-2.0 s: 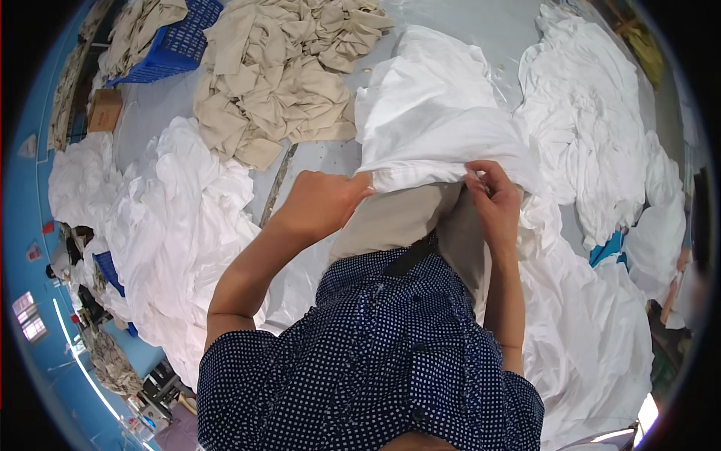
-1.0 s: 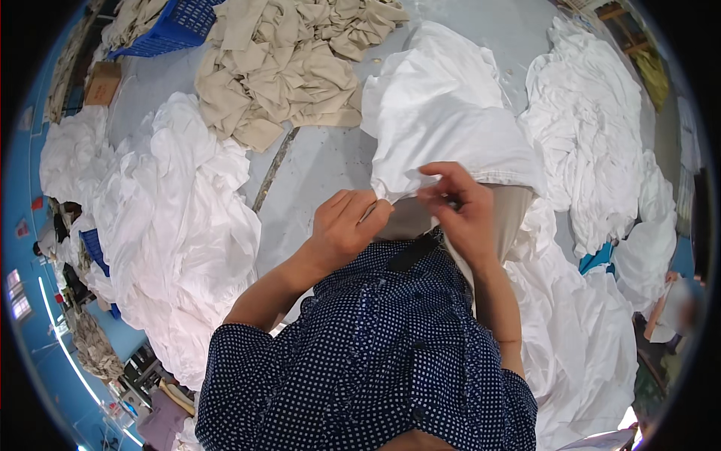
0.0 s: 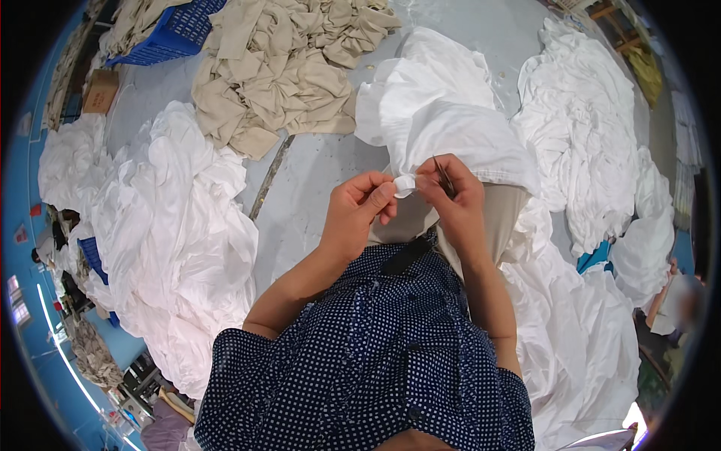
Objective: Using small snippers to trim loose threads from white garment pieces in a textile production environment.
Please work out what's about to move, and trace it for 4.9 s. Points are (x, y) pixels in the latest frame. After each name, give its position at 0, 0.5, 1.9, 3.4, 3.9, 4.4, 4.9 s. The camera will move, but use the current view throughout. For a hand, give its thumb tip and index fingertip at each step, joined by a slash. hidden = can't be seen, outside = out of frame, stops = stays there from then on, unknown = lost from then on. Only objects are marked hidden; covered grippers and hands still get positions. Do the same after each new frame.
white garment: (439, 118) (439, 120) (442, 119) (455, 121) (459, 120) (450, 120) (448, 121)
small black thread snippers: (445, 179) (429, 193) (441, 208) (473, 209) (467, 209) (432, 190) (441, 170)
left hand: (389, 186)/(397, 187) (402, 195)/(407, 193) (395, 187)/(402, 185) (419, 198)/(419, 190) (418, 198)/(421, 190) (386, 197)/(384, 180) (389, 195)/(392, 178)
right hand: (419, 180)/(418, 178) (423, 199)/(440, 184) (423, 206)/(428, 196) (461, 209)/(463, 203) (443, 211)/(455, 199) (422, 193)/(420, 181) (422, 181)/(424, 183)

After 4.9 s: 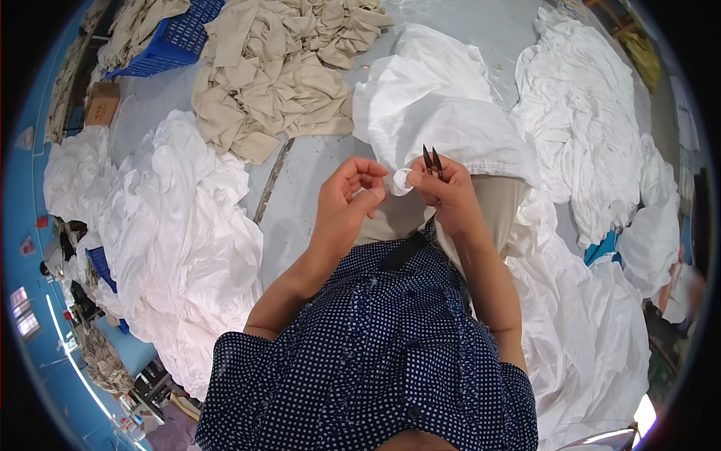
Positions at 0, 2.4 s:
white garment: (437, 115) (583, 140)
left hand: (382, 192)/(384, 175) (506, 114)/(509, 115)

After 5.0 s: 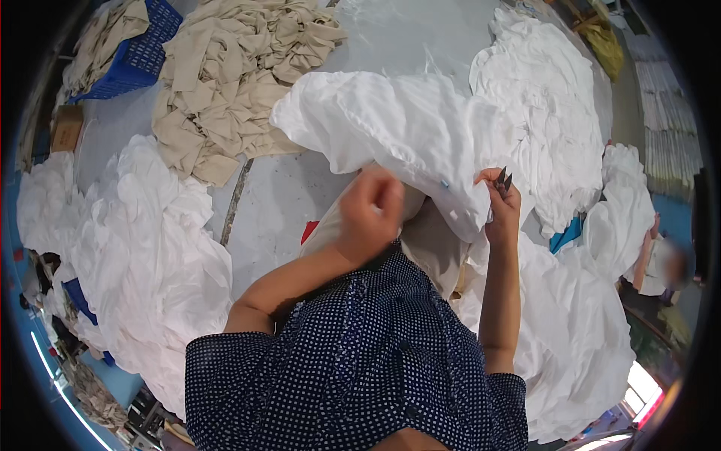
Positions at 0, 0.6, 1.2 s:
white garment: (400, 130) (401, 130) (451, 115)
small black thread snippers: (502, 184) (509, 178) (581, 193)
left hand: (403, 190)/(404, 185) (385, 222)/(379, 214) (458, 110)/(460, 90)
right hand: (487, 185)/(481, 179) (492, 181)/(486, 177) (547, 178)/(547, 175)

